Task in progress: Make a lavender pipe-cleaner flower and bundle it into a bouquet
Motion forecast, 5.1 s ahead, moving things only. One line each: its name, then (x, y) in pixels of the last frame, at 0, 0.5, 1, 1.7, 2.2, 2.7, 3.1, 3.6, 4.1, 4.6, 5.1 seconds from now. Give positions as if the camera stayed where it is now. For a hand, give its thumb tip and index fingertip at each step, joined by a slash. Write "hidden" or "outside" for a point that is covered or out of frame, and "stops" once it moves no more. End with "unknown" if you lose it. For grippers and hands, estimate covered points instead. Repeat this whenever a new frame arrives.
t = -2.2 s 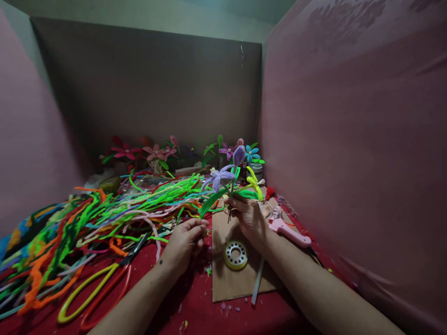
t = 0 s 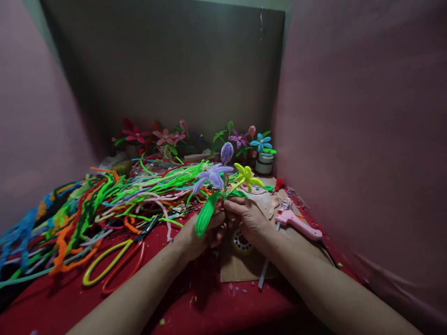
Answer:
lavender and yellow pipe-cleaner bouquet: (223, 181) (223, 184) (234, 178) (211, 169) (197, 168) (205, 174) (211, 179) (200, 171) (194, 171) (175, 167) (167, 166)
left hand: (227, 215)/(228, 221) (230, 220)/(225, 222) (226, 212)/(227, 221) (213, 204)/(212, 210) (205, 200)/(204, 207) unknown
right hand: (224, 203)/(223, 209) (220, 207)/(222, 217) (217, 208)/(216, 205) (237, 189)/(237, 190) (237, 192)/(234, 193) (237, 191)/(233, 192) (236, 192)/(236, 194) (236, 193)/(236, 195) (234, 195)/(231, 197) (230, 198)/(228, 200) (225, 210)/(226, 209)

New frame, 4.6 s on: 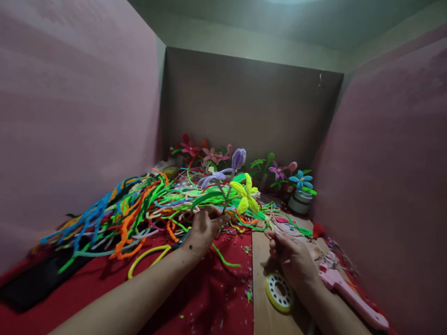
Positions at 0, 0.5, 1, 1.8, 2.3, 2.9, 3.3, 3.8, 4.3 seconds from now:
lavender and yellow pipe-cleaner bouquet: (230, 187) (222, 184) (219, 184) (232, 191) (251, 193) (254, 199) (263, 201) (263, 200) (259, 200)
left hand: (233, 215)/(223, 220) (220, 210)/(212, 216) (215, 213)/(211, 218) (224, 222)/(218, 224) (246, 225)/(238, 231) (256, 237)/(251, 241) (257, 239)/(256, 255) (256, 240)/(252, 257) (251, 241)/(251, 255)
right hand: (275, 233)/(270, 234) (267, 244)/(264, 242) (267, 252)/(262, 247) (285, 224)/(279, 226) (267, 242)/(258, 238) (248, 226)/(248, 237) (255, 226)/(257, 238) (254, 225)/(252, 235) (251, 227)/(247, 234)

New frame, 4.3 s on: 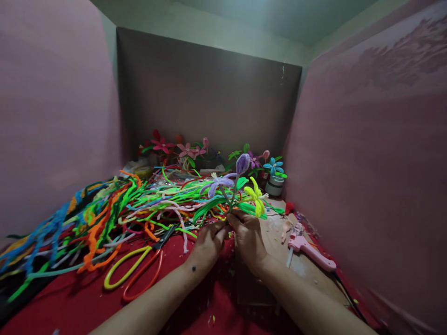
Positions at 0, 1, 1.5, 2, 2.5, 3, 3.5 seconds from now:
lavender and yellow pipe-cleaner bouquet: (234, 189) (226, 187) (232, 191) (243, 204) (239, 200) (247, 197) (317, 153)
left hand: (229, 227)/(230, 239) (228, 222)/(222, 230) unknown
right hand: (228, 214)/(225, 222) (230, 214)/(225, 214) (236, 197)/(233, 196) (237, 207)/(241, 216) (236, 210)/(241, 222) (244, 204)/(247, 217) (303, 159)/(302, 165)

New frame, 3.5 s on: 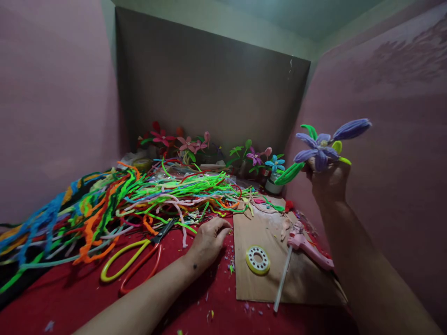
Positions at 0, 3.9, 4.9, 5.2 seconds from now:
lavender and yellow pipe-cleaner bouquet: (323, 151) hidden (139, 149) (144, 150)
right hand: (308, 157)/(307, 163) (216, 179)/(214, 184) (194, 177)/(201, 174) (208, 165)/(207, 163)

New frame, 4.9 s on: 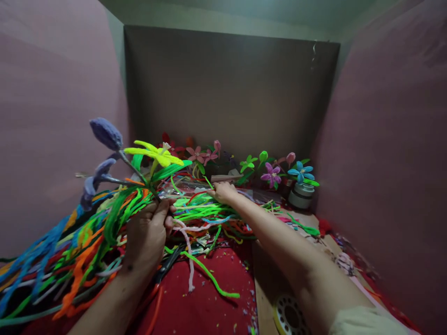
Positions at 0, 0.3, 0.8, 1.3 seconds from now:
lavender and yellow pipe-cleaner bouquet: (136, 167) (141, 169) (151, 174) (164, 173)
left hand: (173, 198)/(178, 201) (176, 201)/(181, 203) (181, 203)/(184, 205) (187, 206)/(187, 216)
right hand: (205, 191)/(213, 187) (220, 178)/(219, 175) (288, 170)/(279, 168) (263, 186)/(263, 185)

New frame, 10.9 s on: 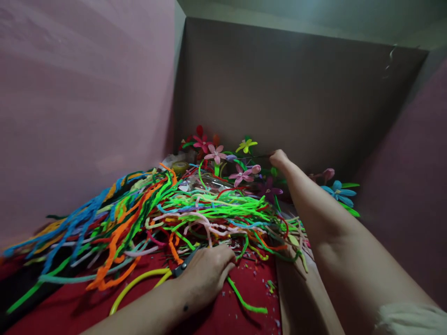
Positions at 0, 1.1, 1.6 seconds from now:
green pipe-cleaner flower sprig: (275, 174) (289, 184) (289, 184)
left hand: (231, 264)/(234, 269) (205, 211)/(206, 219) (219, 214)/(223, 213)
right hand: (267, 151)/(268, 150) (308, 246)/(300, 237) (295, 272)/(283, 264)

